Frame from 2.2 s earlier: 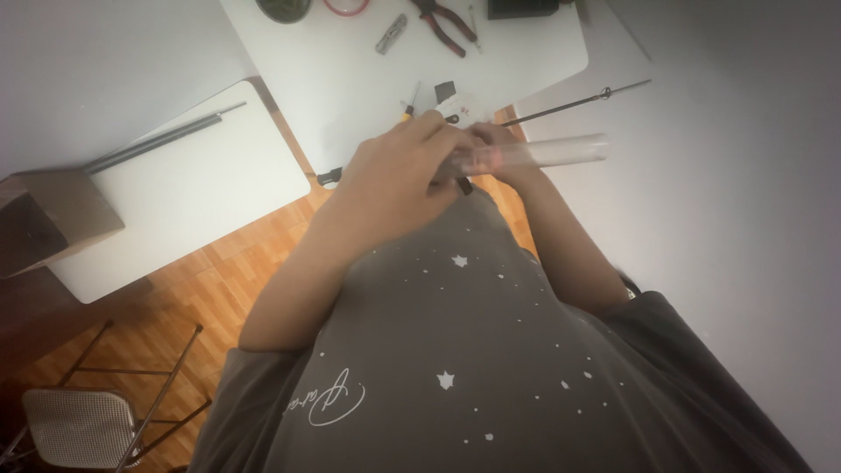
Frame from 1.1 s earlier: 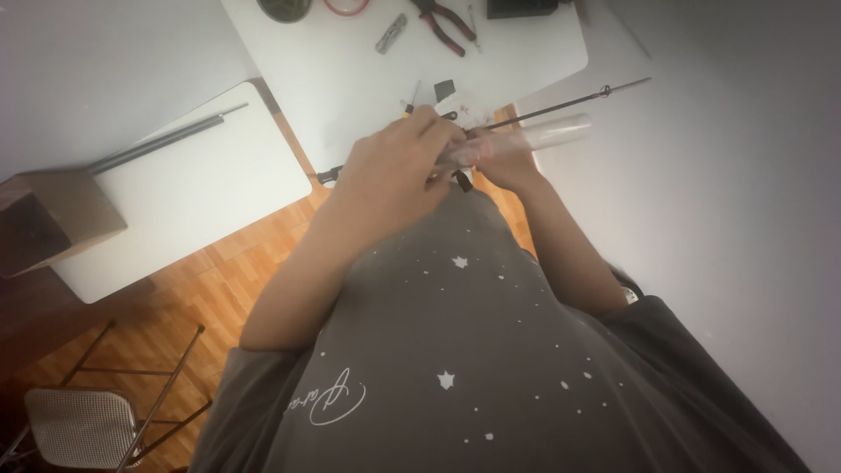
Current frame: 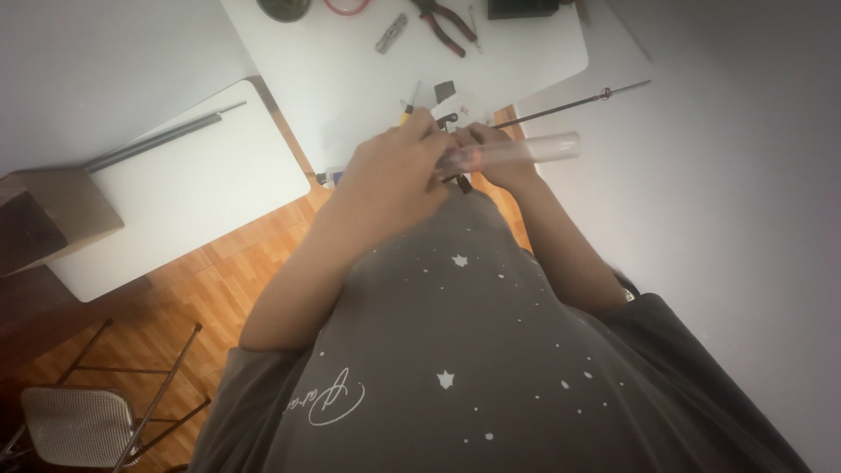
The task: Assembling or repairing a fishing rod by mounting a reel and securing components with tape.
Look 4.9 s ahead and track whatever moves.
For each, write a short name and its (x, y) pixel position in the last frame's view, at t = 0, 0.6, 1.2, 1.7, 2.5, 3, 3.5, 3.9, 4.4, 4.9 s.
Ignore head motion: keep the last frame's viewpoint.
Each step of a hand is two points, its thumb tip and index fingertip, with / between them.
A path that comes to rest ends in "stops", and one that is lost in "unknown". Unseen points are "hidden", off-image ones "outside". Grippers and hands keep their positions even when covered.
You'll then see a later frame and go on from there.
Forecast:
clear plastic tube with blue label: (455, 162) (467, 162) (471, 175) (488, 155) (480, 162) (500, 153) (510, 139) (508, 155) (504, 162) (509, 165)
left hand: (433, 182)/(441, 152) (441, 185)/(455, 152) (450, 184)/(446, 161) (449, 184)/(462, 144) (453, 188)/(468, 152) (458, 182)/(484, 134) (454, 185)/(483, 130) (457, 185)/(489, 136) (456, 188)/(480, 143) (460, 192)/(481, 148)
right hand: (457, 153)/(464, 141) (453, 141)/(459, 131) (454, 158)/(456, 132) (458, 169)/(463, 137) (456, 148)/(462, 128) (461, 167)/(451, 150) (456, 152)/(455, 130) (448, 162)/(456, 128) (448, 173)/(447, 135) (455, 164)/(450, 128)

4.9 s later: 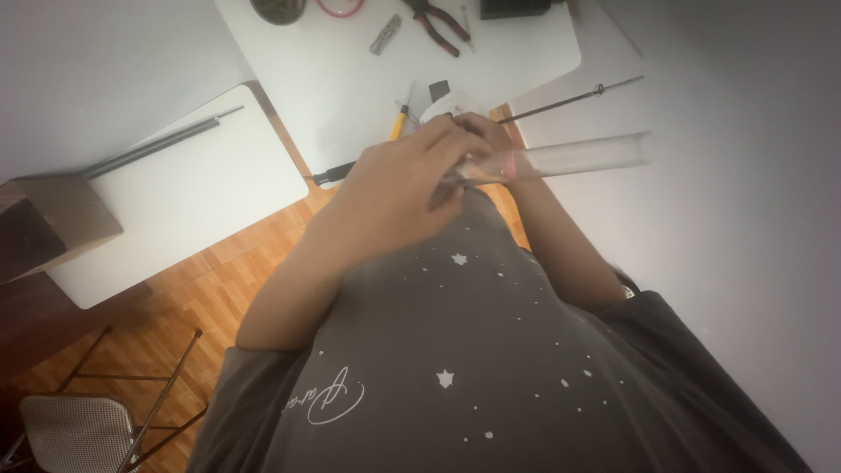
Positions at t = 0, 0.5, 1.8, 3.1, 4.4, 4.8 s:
clear plastic tube with blue label: (506, 166) (483, 171) (471, 170) (461, 166) (468, 168) (472, 168)
left hand: (457, 193)/(478, 149) (451, 193)/(465, 153) (450, 191)/(468, 155) (442, 174)/(460, 148) (451, 198)/(443, 160) (447, 186)/(448, 152)
right hand: (453, 165)/(448, 129) (448, 165)/(453, 132) (458, 154)/(459, 144) (455, 161)/(454, 128) (466, 147)/(456, 122) (455, 173)/(451, 134)

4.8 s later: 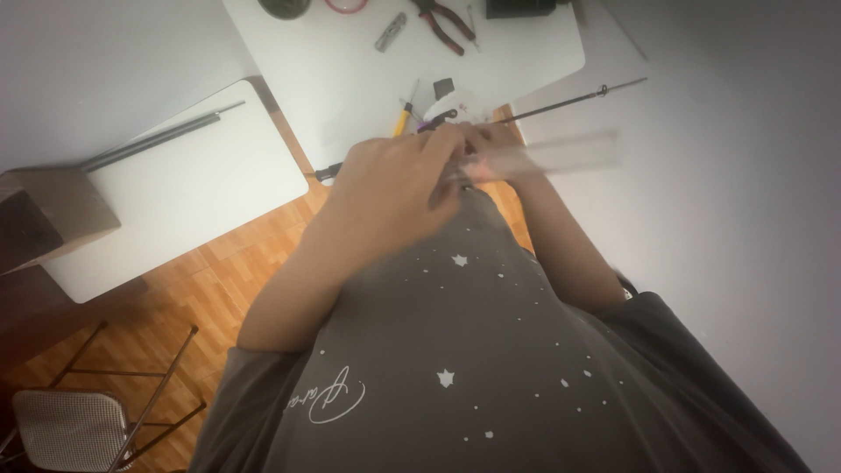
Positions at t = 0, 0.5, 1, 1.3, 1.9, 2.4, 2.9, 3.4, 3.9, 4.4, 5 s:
clear plastic tube with blue label: (476, 167) (477, 161) (478, 168) (467, 167) (465, 172) (457, 170) (460, 172) (458, 171) (458, 167) (455, 165) (453, 175)
right hand: (456, 172)/(453, 132) (457, 163)/(461, 137) (460, 170)/(457, 134) (459, 161)/(462, 140) (456, 165)/(451, 134) (463, 165)/(460, 140) (458, 147)/(459, 115) (457, 148)/(457, 121) (462, 151)/(462, 135) (463, 147)/(462, 119) (458, 146)/(455, 126)

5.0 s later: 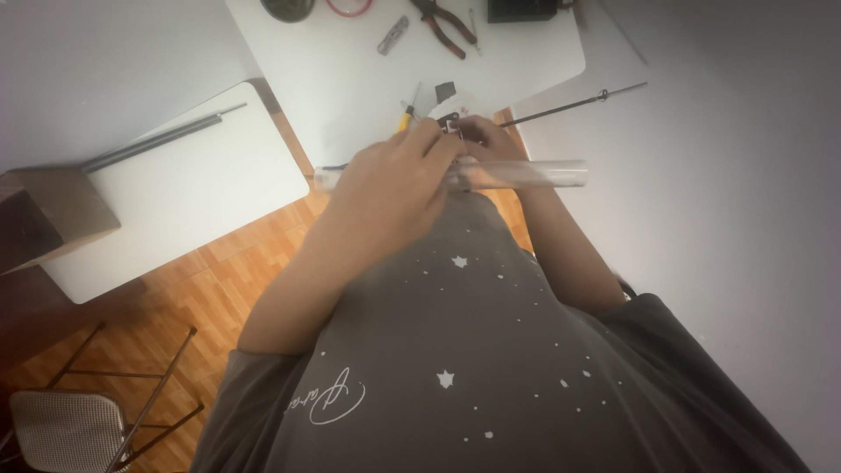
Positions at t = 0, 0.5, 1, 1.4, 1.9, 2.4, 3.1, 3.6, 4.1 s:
left hand: (444, 184)/(449, 153) (439, 187)/(454, 160) (440, 182)/(455, 157) (445, 191)/(449, 147) (448, 203)/(447, 163) (444, 200)/(450, 155) stops
right hand: (458, 147)/(454, 127) (460, 168)/(459, 136) (465, 141)/(461, 119) (468, 132)/(461, 114) (466, 131)/(459, 136) (469, 140)/(462, 117) (466, 149)/(462, 120) (468, 141)/(459, 131) (469, 128)/(465, 142)

